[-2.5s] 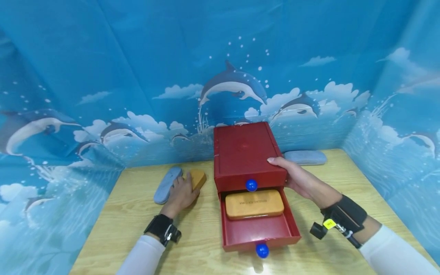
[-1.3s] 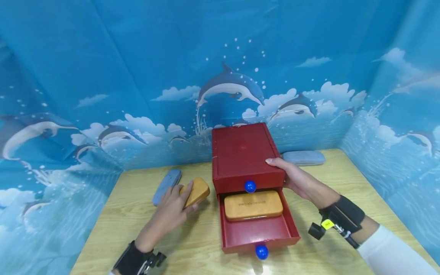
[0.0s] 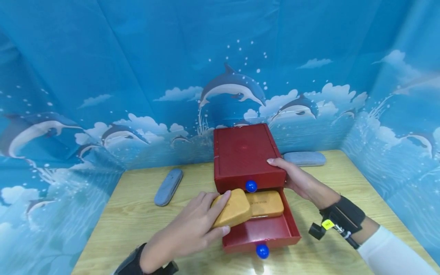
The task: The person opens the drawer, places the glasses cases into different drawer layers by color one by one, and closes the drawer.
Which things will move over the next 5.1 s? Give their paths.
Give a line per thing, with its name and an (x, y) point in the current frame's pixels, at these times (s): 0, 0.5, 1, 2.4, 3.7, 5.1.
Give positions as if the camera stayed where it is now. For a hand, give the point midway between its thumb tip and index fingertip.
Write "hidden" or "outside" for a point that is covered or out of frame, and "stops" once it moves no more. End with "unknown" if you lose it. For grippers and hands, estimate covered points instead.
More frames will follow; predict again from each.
yellow glasses case: (228, 210) (254, 210) (262, 211) (260, 225) (260, 227) (256, 229)
left hand: (229, 210) (256, 211) (267, 214) (267, 225) (267, 231) (264, 265)

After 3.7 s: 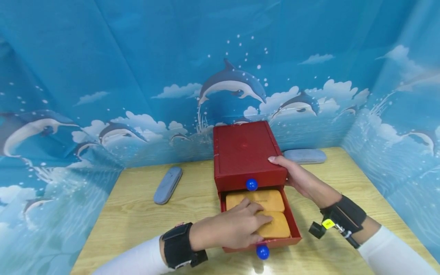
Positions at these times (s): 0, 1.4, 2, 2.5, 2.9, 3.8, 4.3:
yellow glasses case: (260, 226) (256, 228) (256, 228) (256, 228) (256, 227) (249, 206) (247, 194)
red drawer with blue knob: (260, 228) (260, 228) (260, 228) (259, 224) (258, 223) (253, 210) (251, 200)
left hand: (267, 230) (265, 264) (263, 265) (267, 254) (265, 253) (258, 233) (255, 211)

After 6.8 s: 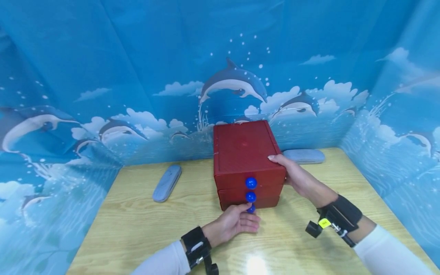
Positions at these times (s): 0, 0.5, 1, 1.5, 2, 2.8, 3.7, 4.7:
red drawer with blue knob: (250, 203) (250, 205) (252, 212) (254, 218) (254, 223) (256, 226) stops
left hand: (253, 209) (253, 211) (256, 226) (257, 240) (257, 250) (260, 257) outside (202, 212)

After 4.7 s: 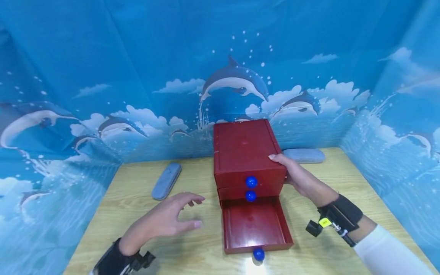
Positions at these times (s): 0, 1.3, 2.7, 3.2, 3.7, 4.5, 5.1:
blue-gray glasses case: (166, 181) (170, 179) (172, 182) (186, 189) (190, 196) (215, 212) (245, 215)
left hand: (202, 211) (174, 171) (175, 178) (188, 186) (192, 194) (218, 211) (249, 216)

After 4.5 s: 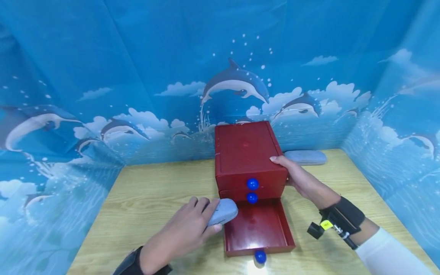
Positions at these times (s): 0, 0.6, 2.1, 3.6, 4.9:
blue-gray glasses case: (216, 214) (246, 216) (252, 214) (253, 209) (252, 209)
left hand: (219, 213) (250, 218) (259, 215) (257, 214) (219, 150)

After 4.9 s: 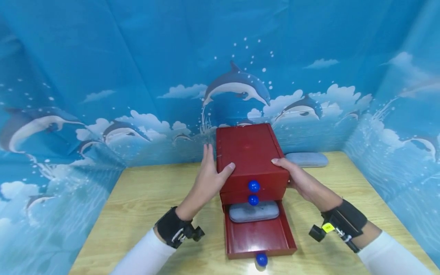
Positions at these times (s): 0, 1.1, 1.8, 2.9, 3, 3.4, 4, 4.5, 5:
blue-gray glasses case: (307, 160) (307, 160) (307, 160) (303, 159) (302, 159) (301, 161) (303, 166) (305, 170) (304, 180)
left hand: (220, 152) (229, 157) stops
right hand: (270, 161) (275, 156) (292, 154) (296, 160) (296, 160) (297, 163) (300, 170) (303, 174) (301, 184)

